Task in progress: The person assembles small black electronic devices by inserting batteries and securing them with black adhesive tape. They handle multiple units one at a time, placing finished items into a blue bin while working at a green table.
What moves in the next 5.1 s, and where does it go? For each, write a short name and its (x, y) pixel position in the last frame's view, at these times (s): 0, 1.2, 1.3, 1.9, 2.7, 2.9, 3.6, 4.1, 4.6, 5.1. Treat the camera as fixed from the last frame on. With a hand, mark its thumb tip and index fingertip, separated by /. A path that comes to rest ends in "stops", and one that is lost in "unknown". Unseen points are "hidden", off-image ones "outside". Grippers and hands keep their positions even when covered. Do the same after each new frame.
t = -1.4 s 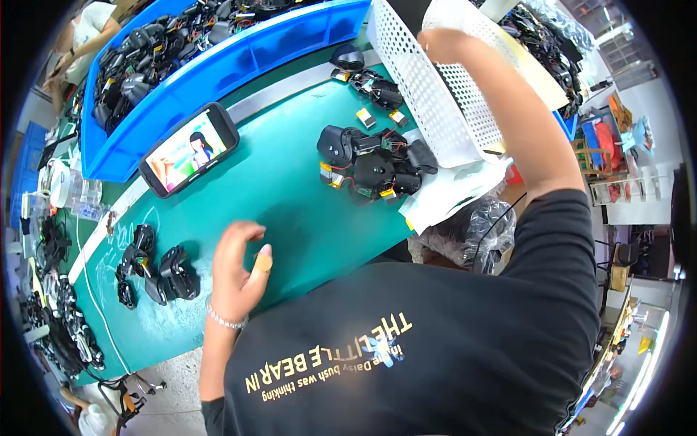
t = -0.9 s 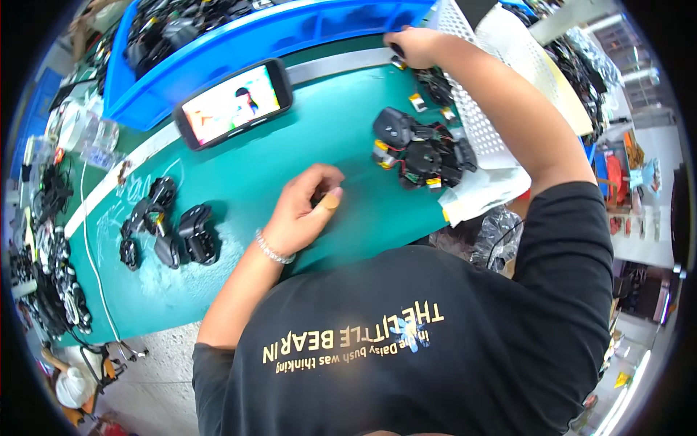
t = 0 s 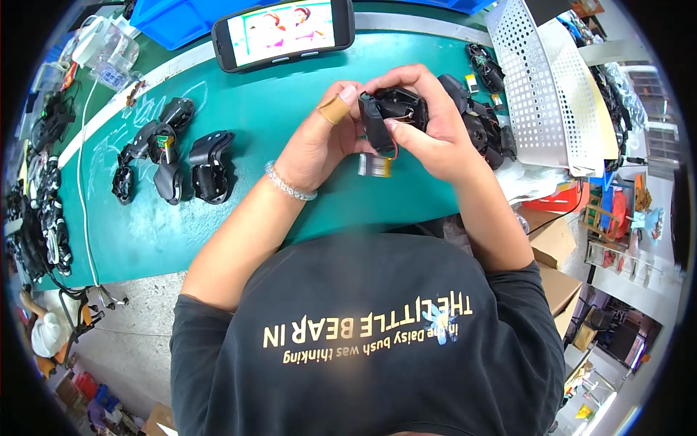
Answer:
black computer mouse with open shell: (392, 116) (380, 128) (382, 127) (384, 114) (391, 103) (376, 100) (380, 115) (378, 106) (371, 110) (372, 131)
small silver battery with yellow end: (375, 166) (385, 175) (386, 177) (395, 173) hidden hidden (344, 130) (378, 63) (322, 92) (345, 112)
left hand: (352, 88)/(375, 91) (360, 141)/(390, 108) (365, 140)/(389, 109) (382, 141)/(389, 143) (398, 138)/(372, 77) (386, 116)/(376, 78) (341, 76)/(373, 104) (363, 101)/(381, 85) (375, 109)/(379, 97) (374, 130)/(382, 124)
right hand: (387, 125)/(381, 88) (401, 122)/(380, 93) (402, 118)/(380, 92) (384, 95)/(375, 75) (383, 99)/(404, 69) (373, 105)/(383, 53) (378, 110)/(377, 97) (388, 93)/(393, 77) (376, 113)/(385, 93) (362, 111)/(335, 93)

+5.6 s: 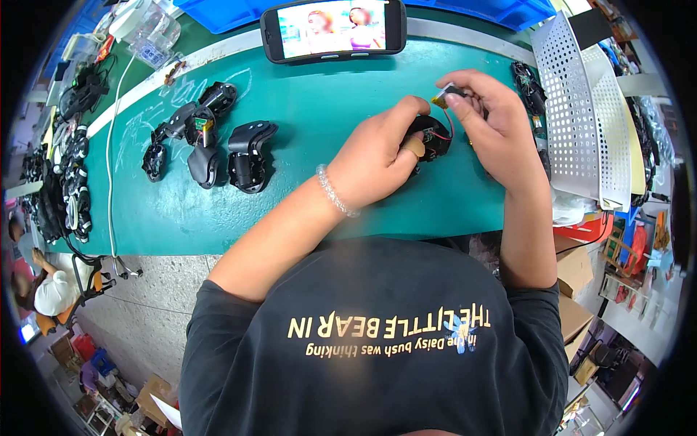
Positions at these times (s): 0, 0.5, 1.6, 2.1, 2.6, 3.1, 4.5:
black computer mouse with open shell: (429, 138) (409, 153) (428, 142) (430, 142) (431, 141) (431, 141) (438, 150)
small silver battery with yellow end: (448, 95) hidden (419, 115) (422, 112) (421, 111) (421, 114) (432, 114)
left hand: (416, 136)/(427, 113) (398, 142)/(414, 130) (418, 136)/(424, 106) (419, 139)/(422, 105) (418, 137)/(425, 106) (418, 139)/(424, 109) (418, 145)/(427, 131)
right hand: (452, 102)/(441, 89) (437, 115)/(423, 92) (568, 82)/(558, 83) (573, 66)/(557, 63) (544, 39)/(531, 37) (538, 43)/(526, 40) (490, 123)/(493, 102)

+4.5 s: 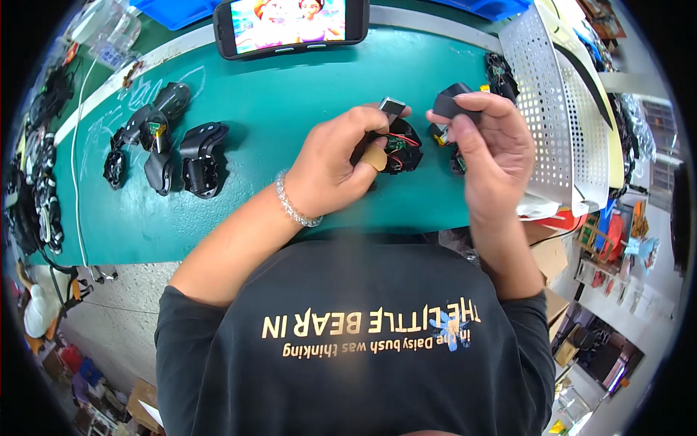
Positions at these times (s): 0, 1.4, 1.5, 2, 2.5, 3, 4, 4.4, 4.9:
black computer mouse with open shell: (396, 147) (372, 141) (369, 140) (365, 143) (369, 151) (370, 144) (374, 146) (376, 147) (375, 152)
small silver battery with yellow end: (391, 109) (361, 97) (357, 97) (357, 100) (360, 102) (359, 101) (361, 106) (373, 109) (382, 115)
small black foam tape strip: (455, 108) (412, 93) (396, 106) (385, 100) (380, 102) (377, 102) (379, 109) (385, 111) (396, 122)
left hand: (376, 142)/(384, 128) (362, 111)/(362, 110) (355, 112)/(359, 109) (358, 113)/(355, 107) (363, 121)/(360, 88) (361, 121)/(354, 89) (362, 125)/(355, 90) (362, 134)/(364, 102) (367, 129)/(367, 108)
right hand: (454, 119)/(458, 96) (409, 93)/(418, 63) (393, 109)/(405, 84) (373, 104)/(378, 84) (377, 105)/(383, 90) (381, 105)/(391, 96) (371, 110)/(383, 107) (366, 120)/(383, 104) (375, 129)/(393, 112)

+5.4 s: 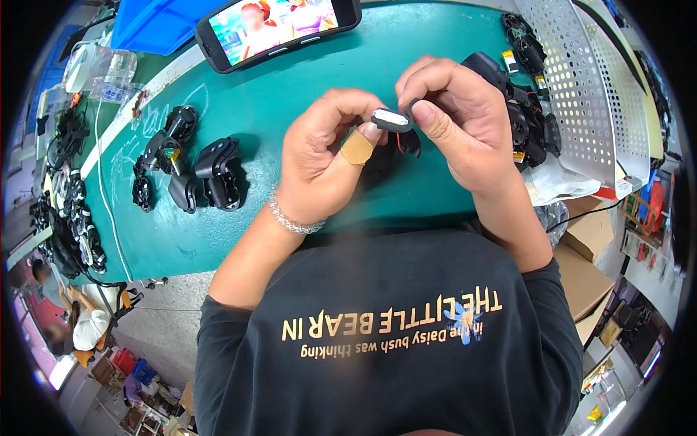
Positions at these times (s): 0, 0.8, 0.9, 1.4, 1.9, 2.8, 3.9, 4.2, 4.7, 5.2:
black computer mouse with open shell: (392, 150) (386, 162) (391, 156) (400, 136) (399, 130) (352, 105) (350, 111) (357, 112) (360, 107) (355, 111)
small silver battery with yellow end: (390, 119) (406, 122) (407, 117) (433, 48) (460, 69) (379, 81) (360, 80) (355, 76) (352, 71) (350, 68)
small black foam tape strip: (406, 122) (408, 128) (410, 121) (446, 45) hidden hidden (365, 82) (361, 75) (357, 71) hidden
left hand: (378, 128)/(379, 113) (387, 134)/(384, 115) (391, 133)/(382, 95) (404, 126)/(402, 101) (392, 117)/(378, 99) (355, 95)/(338, 82) (356, 99)/(342, 72) (354, 96)/(347, 71) (354, 89)/(350, 72) (352, 95)/(351, 72)
right hand: (407, 110)/(407, 105) (392, 137)/(401, 116) (398, 129)/(408, 107) (442, 54)/(428, 45) (448, 70)/(446, 65) (358, 96)/(380, 72) (360, 92)/(370, 73) (367, 80)/(373, 70) (371, 72)/(383, 63) (368, 76)/(377, 67)

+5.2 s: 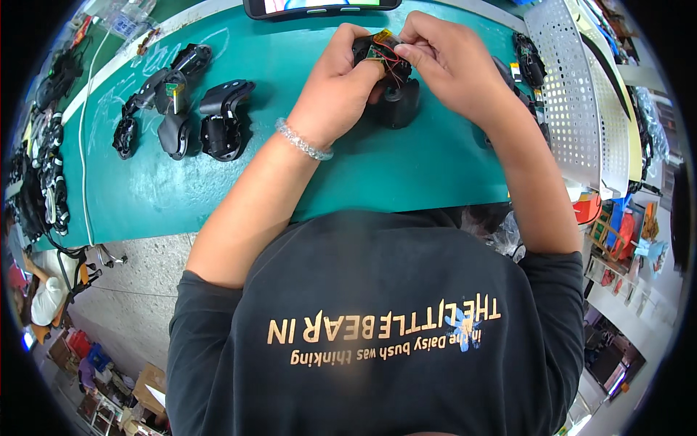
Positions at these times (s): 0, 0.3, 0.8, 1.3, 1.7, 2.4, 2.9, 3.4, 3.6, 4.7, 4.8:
black computer mouse with open shell: (390, 74) (389, 75) (396, 78) (400, 84) (408, 91) (404, 89) (405, 82) (382, 72) (314, 79) (274, 67) (274, 67)
small silver battery with yellow end: (388, 40) (388, 41) (399, 45) (404, 53) (409, 62) (409, 60) (410, 57) (387, 52) (320, 56) hidden hidden
left hand: (385, 63)/(386, 45) (385, 63)/(383, 45) (392, 74)/(392, 43) (392, 78)/(393, 47) (396, 81)/(404, 48) (395, 85)/(405, 52) (397, 80)/(401, 44) (379, 72)/(377, 35) (311, 74)/(305, 32) (374, 114)/(375, 104) (374, 111)/(373, 102)
right hand: (403, 50)/(412, 45) (398, 53)/(412, 49) (409, 48)/(402, 64) (413, 52)/(401, 67) (410, 61)/(396, 61) (411, 64)/(397, 62) (425, 59)/(412, 71) (406, 66)/(401, 57) (527, 89)/(526, 56) (568, 105)/(567, 90) (564, 88)/(565, 72)

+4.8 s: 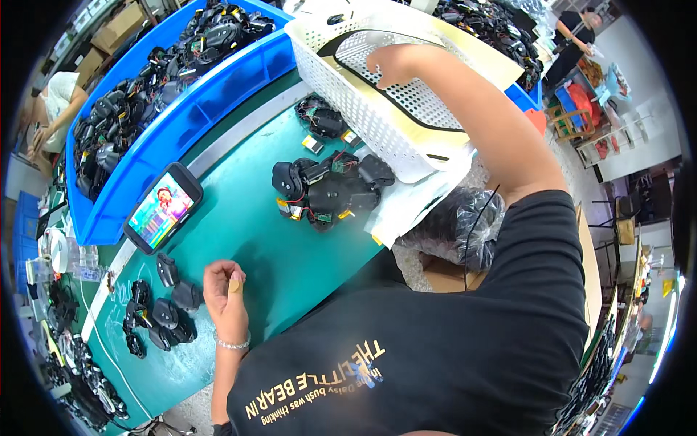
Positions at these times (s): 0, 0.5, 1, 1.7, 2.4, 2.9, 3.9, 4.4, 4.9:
long black foam tape sheet with yellow backing: (408, 38) (385, 94) (359, 48) outside (287, 76) (300, 123) (225, 132) (248, 127) (251, 124)
left hand: (238, 273)/(233, 268) (263, 233)/(260, 223) (237, 258)/(231, 252) (174, 237)/(151, 216) (295, 68)/(300, 49) (207, 231)/(225, 195) (281, 172)/(261, 137) (270, 163)/(249, 143) (269, 158)/(255, 140)
right hand: (381, 90)/(376, 73) (354, 109)/(375, 88) outside unknown

